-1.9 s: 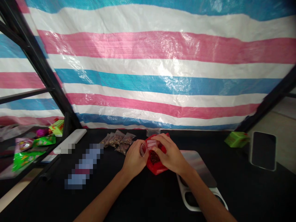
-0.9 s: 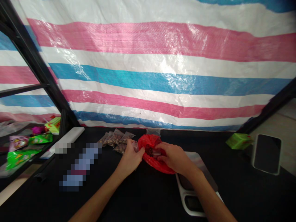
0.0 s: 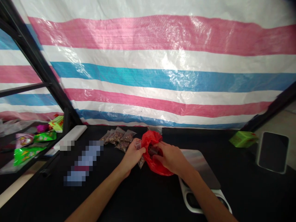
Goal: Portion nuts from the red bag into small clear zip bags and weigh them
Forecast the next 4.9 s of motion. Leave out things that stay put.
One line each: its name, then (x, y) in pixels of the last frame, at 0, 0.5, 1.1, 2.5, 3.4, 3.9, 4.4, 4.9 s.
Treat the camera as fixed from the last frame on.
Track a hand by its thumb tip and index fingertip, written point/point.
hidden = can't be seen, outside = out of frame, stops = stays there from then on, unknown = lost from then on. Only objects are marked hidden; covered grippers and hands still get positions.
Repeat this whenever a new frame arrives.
small clear zip bag of nuts: (140, 155) (139, 154) (139, 155) (143, 149) (139, 148) (138, 153) (137, 153) (141, 145)
small clear plastic scoop cup: (155, 150) (154, 149) (156, 149) (148, 146) (157, 149) (154, 152) (154, 150) (152, 143)
right hand: (155, 155)/(154, 149) (155, 153)/(154, 147) (157, 153)/(154, 147) (152, 149)/(143, 145) (160, 152)/(156, 147) (159, 157)/(153, 151) (157, 155)/(154, 149) (153, 146)/(151, 141)

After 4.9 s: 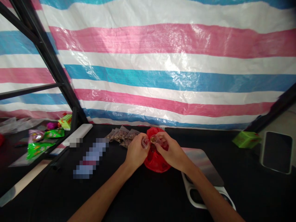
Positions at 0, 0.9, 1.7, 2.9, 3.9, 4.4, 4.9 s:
small clear zip bag of nuts: (145, 143) (143, 143) (145, 154) (146, 144) (152, 145) (191, 138) (195, 162)
small clear plastic scoop cup: (156, 140) (160, 145) (161, 147) (156, 137) hidden hidden (153, 152)
left hand: (148, 142)/(148, 141) (149, 141)/(146, 143) (152, 148)/(150, 144) (156, 145)/(151, 141) (159, 148)/(159, 142) (155, 146)/(159, 143) (151, 141)/(154, 144)
right hand: (157, 143)/(155, 139) (165, 147)/(159, 144) (161, 151)/(160, 146) (165, 141)/(155, 135) (163, 142)/(160, 143) (192, 128)/(190, 127) (198, 144)/(193, 142)

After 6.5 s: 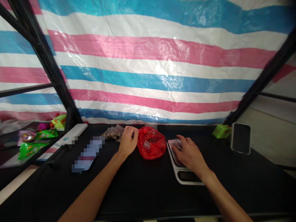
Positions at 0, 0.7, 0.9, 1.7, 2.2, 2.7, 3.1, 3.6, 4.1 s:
small clear zip bag of nuts: (177, 145) (155, 136) (155, 137) (181, 148) (184, 151) (184, 151) (184, 151) (173, 139) (158, 137)
right hand: (174, 144)/(176, 136) (157, 138)/(149, 132) (156, 139)/(149, 132) (187, 150)/(175, 135) (213, 150)/(210, 142) (209, 150)/(205, 143) (200, 145)/(196, 140) (170, 144)/(168, 134) (156, 140)/(151, 133)

